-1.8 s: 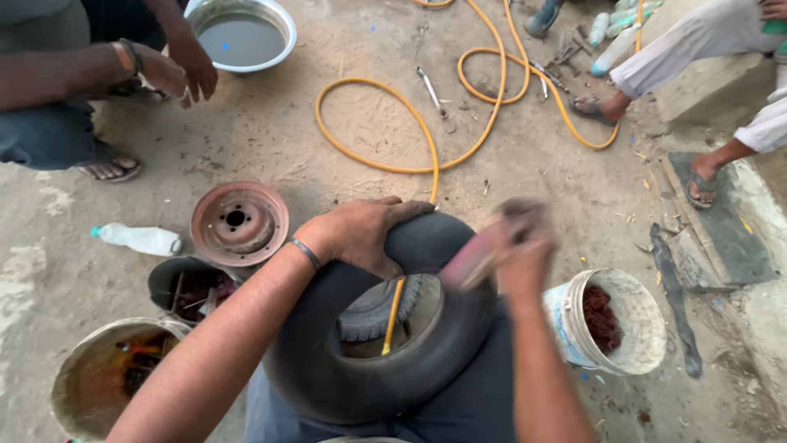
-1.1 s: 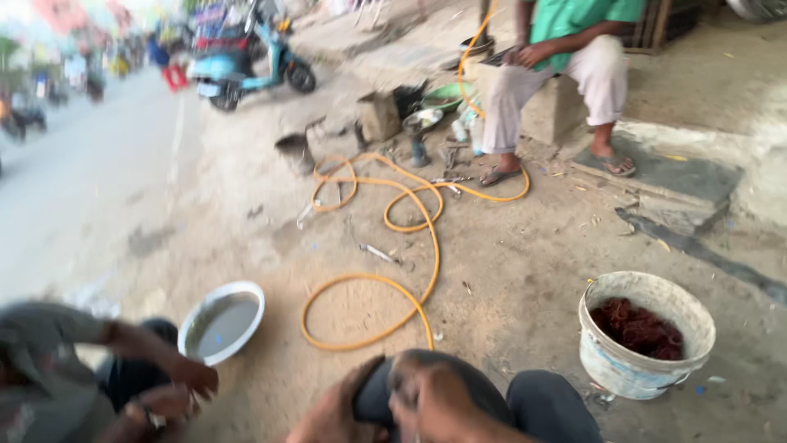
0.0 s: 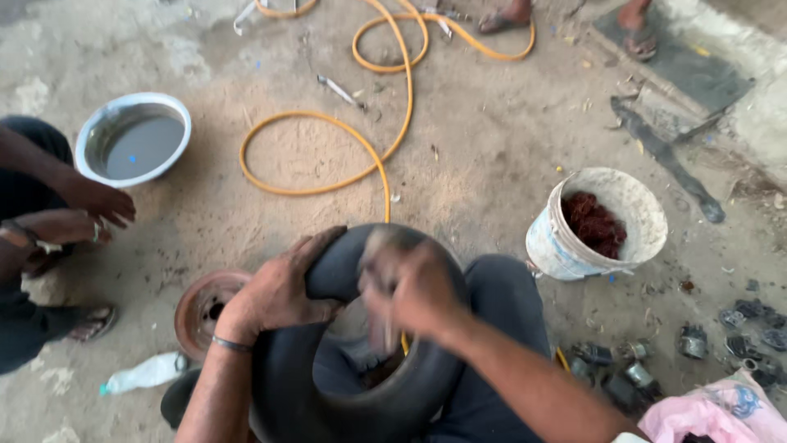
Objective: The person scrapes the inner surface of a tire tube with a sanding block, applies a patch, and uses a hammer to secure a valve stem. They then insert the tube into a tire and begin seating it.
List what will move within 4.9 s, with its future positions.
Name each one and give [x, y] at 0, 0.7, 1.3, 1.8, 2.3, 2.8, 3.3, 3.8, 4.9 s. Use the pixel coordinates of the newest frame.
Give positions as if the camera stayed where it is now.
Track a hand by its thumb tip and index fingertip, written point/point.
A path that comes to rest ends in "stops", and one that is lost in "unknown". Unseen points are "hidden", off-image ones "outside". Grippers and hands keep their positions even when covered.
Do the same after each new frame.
black rubber inner tube: [359, 335] [343, 338] [339, 347] [323, 357] [337, 357] [330, 354] [328, 356] [340, 356] [336, 366]
wooden sanding block with maroon sandpaper: [381, 295] [366, 332] [432, 204] [356, 326] [376, 276] [394, 222] [344, 331] [366, 268] [353, 328]
left hand: [332, 311]/[338, 223] [333, 307]/[333, 217] [333, 322]/[329, 232] [326, 324]/[324, 224] [328, 322]/[326, 227] [321, 322]/[318, 231] [315, 329]/[320, 234] [329, 325]/[322, 231] [322, 338]/[324, 242]
right hand: [374, 273]/[382, 255] [368, 296]/[369, 264] [415, 179]/[421, 168] [351, 294]/[377, 291] [362, 249]/[364, 241] [383, 198]/[388, 193] [342, 277]/[345, 266] [358, 246]/[377, 234] [343, 299]/[346, 261]

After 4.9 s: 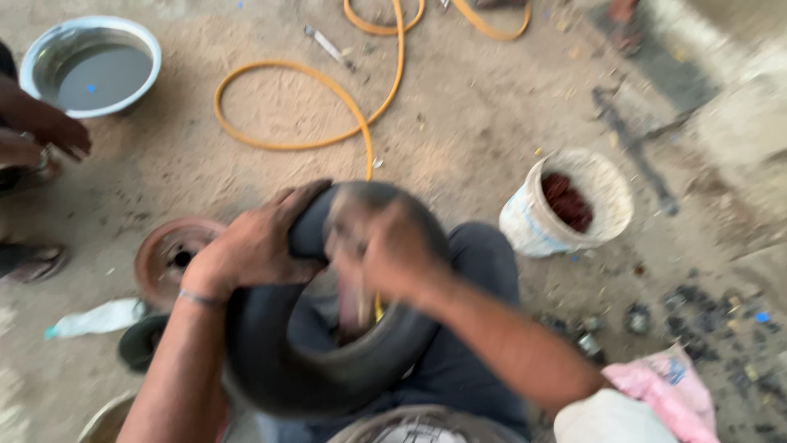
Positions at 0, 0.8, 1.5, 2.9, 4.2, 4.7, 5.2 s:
black rubber inner tube: [334, 299] [341, 300] [332, 297] [321, 302] [371, 257] stops
wooden sanding block with maroon sandpaper: [352, 265] [377, 203] [352, 250] [459, 184] [326, 261] [28, 412] [125, 434]
left hand: [321, 272]/[329, 176] [319, 289]/[324, 188] [318, 284]/[322, 184] [297, 289]/[284, 191] [364, 310]/[352, 289] [132, 406]/[126, 420] [162, 420]/outside
right hand: [344, 235]/[349, 199] [368, 180]/[374, 192] [355, 219]/[361, 210] [479, 145]/[479, 147] [344, 266]/[342, 247] [411, 203]/[414, 188] [403, 212]/[402, 201]

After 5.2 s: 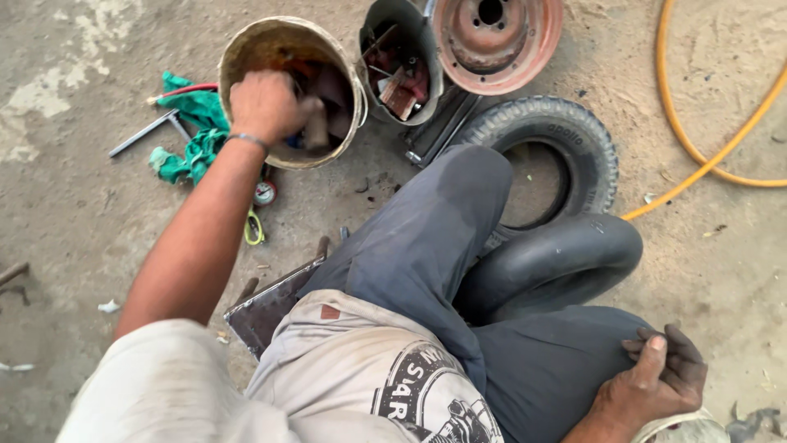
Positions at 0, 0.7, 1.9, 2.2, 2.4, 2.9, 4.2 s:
black rubber inner tube: [550, 268] [550, 268] [550, 268] [550, 268] [550, 268] [550, 294] [524, 291]
yellow and red glue tube: hidden hidden [490, 316] [490, 321] [491, 324] [492, 332] [635, 426]
right hand: [651, 344]/[661, 334] [644, 377]/[647, 373] [536, 368]/[535, 358] [517, 357]/[518, 349] [497, 350]/[496, 338] [496, 350]/[501, 347] [621, 418]/[615, 411]

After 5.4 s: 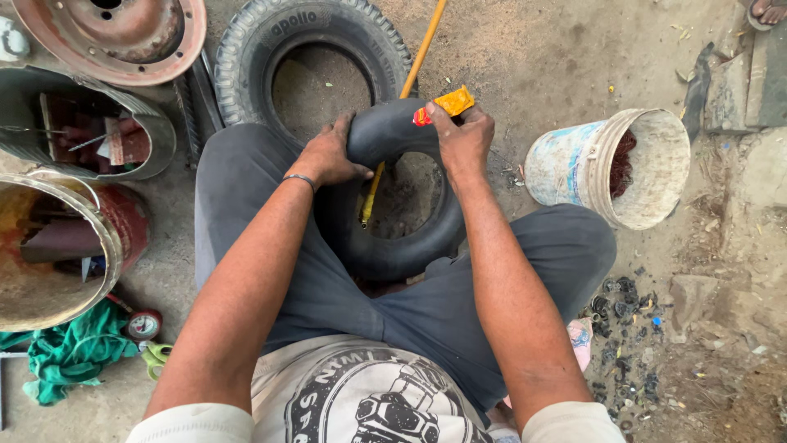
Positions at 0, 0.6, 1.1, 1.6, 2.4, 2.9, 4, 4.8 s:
yellow and red glue tube: [444, 106] [449, 118] [371, 108] [357, 116] [359, 115] [363, 113] [360, 113] [355, 115]
left hand: [370, 179]/[351, 107] [376, 176]/[354, 97] [361, 122]/[356, 112] [349, 129]/[340, 114] [349, 127]/[341, 113] [356, 131]/[347, 116] [354, 138]/[353, 114] [350, 140]/[351, 119]
right hand: [428, 103]/[436, 102] [431, 115]/[444, 115] [403, 158]/[423, 120] [402, 175]/[412, 119] [403, 183]/[412, 120] [401, 181]/[411, 122] [378, 187]/[402, 119] [371, 208]/[394, 140]

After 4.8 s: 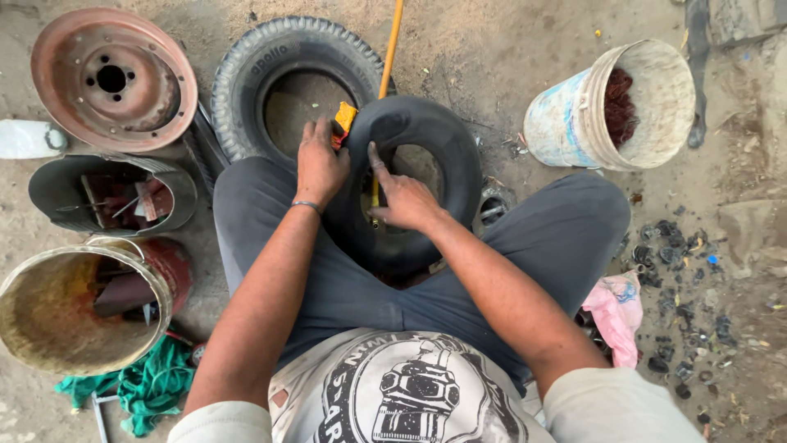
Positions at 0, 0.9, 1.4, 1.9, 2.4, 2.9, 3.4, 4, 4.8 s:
black rubber inner tube: [403, 187] [400, 172] stops
yellow and red glue tube: [342, 123] [362, 180] [339, 230] [370, 223] [354, 228] [58, 287] hidden hidden [149, 322]
left hand: [343, 147]/[339, 128] [376, 178]/[369, 169] [357, 189]/[373, 206] [392, 211]/[383, 196] [388, 213]/[374, 202] [95, 255]/[91, 267] [139, 257]/[136, 253] [187, 273]/[187, 266] [165, 255]/[170, 255]
right hand: [378, 205]/[384, 137] [393, 156]/[388, 146] [379, 183]/[368, 175] [387, 173]/[374, 168] [380, 177]/[368, 171] [393, 171]/[392, 166] [374, 181]/[375, 174] [372, 176]/[372, 170] [377, 182]/[378, 175]

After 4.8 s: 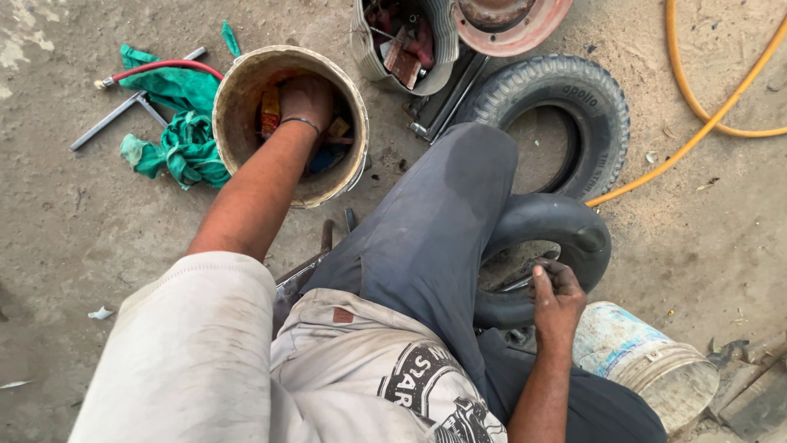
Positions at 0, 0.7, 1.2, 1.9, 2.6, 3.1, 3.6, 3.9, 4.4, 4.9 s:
black rubber inner tube: [539, 260] [539, 260] [539, 260] [516, 263] [604, 323] [577, 279] [607, 280] [621, 277] [644, 246] [634, 264]
small blue patch: hidden hidden hidden [272, 114] [409, 178] hidden hidden hidden hidden hidden
left hand: [327, 87]/[324, 88] [325, 97]/[326, 101] [333, 105]/[319, 96] [297, 114]/[282, 116] [428, 156]/[408, 161] [546, 254]/[614, 199] [608, 288]/[647, 243] [612, 289]/[690, 234] [601, 283]/[669, 214] [592, 306]/[656, 236]
right hand: [536, 268]/[538, 263] [529, 266]/[531, 260] [534, 273]/[539, 271] [468, 239]/[501, 243] [651, 399]/[647, 344] [577, 368]/[632, 330] [581, 298]/[589, 298] [508, 253]/[515, 252] [507, 240]/[514, 240] [618, 283]/[637, 280]

